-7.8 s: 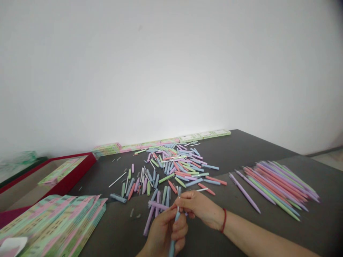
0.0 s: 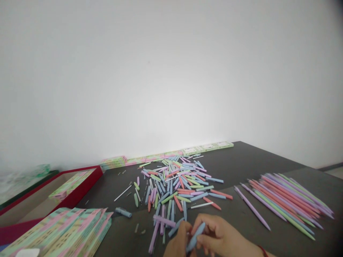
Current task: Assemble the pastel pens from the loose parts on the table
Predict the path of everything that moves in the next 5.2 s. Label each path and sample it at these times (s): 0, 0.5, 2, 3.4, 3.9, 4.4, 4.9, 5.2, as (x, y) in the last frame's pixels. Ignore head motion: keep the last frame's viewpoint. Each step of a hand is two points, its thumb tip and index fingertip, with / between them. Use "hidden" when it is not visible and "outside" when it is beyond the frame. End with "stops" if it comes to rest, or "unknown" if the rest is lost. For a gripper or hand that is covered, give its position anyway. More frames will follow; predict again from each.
blue tapered pen tip section: (196, 236) (198, 244) (199, 243) (196, 250) (193, 256) outside outside (198, 251)
right hand: (198, 240)/(195, 237) (200, 253)/(197, 256) (203, 246)/(208, 252) (198, 237)/(208, 255) (201, 248)/(204, 255) (200, 246)/outside (200, 244)/outside (206, 252)/(206, 252)

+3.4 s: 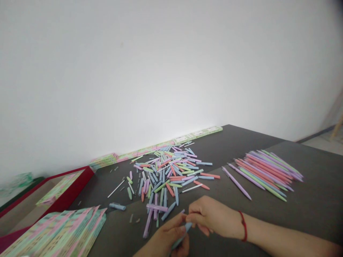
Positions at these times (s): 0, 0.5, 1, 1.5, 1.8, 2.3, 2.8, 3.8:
blue pen barrel: (176, 245) (171, 252) (171, 254) (171, 256) (171, 255) (179, 242) (176, 238) (176, 233)
blue tapered pen tip section: (186, 228) (184, 234) (189, 234) (187, 235) (189, 229) (190, 219) (190, 210) (189, 207)
left hand: (187, 226)/(194, 225) (185, 220)/(197, 228) (188, 234)/(196, 234) (186, 232)/(198, 232) (187, 236)/(198, 229) (184, 236)/(193, 232) (183, 228)/(188, 229) (184, 219)/(186, 210)
right hand: (187, 218)/(197, 231) (190, 226)/(193, 231) (189, 225)/(199, 235) (190, 223)/(200, 235) (194, 228)/(195, 229) (195, 219)/(196, 219) (194, 207)/(197, 209) (184, 204)/(184, 208)

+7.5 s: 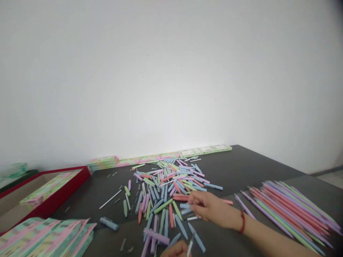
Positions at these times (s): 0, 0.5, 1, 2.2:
blue tapered pen tip section: hidden (206, 216) (194, 249) outside
right hand: (191, 207)/(190, 210) (206, 209)/(205, 214) (195, 252)/(191, 250) outside

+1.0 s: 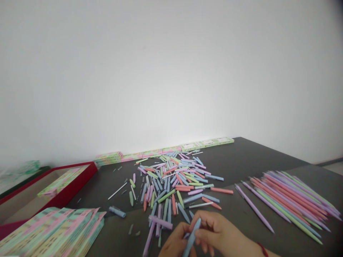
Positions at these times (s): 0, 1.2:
blue tapered pen tip section: (195, 232) (196, 256)
left hand: (193, 240)/(195, 241) outside/(193, 237)
right hand: (195, 235)/(193, 234) (198, 247)/outside

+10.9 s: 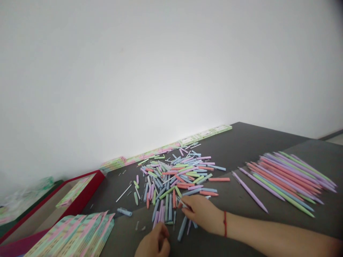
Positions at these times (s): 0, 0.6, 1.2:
white pen refill: (185, 205) (178, 212) (184, 214)
left hand: (166, 243)/(168, 242) (168, 230)/(172, 231) (173, 228)/(174, 228)
right hand: (185, 209)/(180, 209) (178, 217)/(177, 215) (176, 215)/(174, 215)

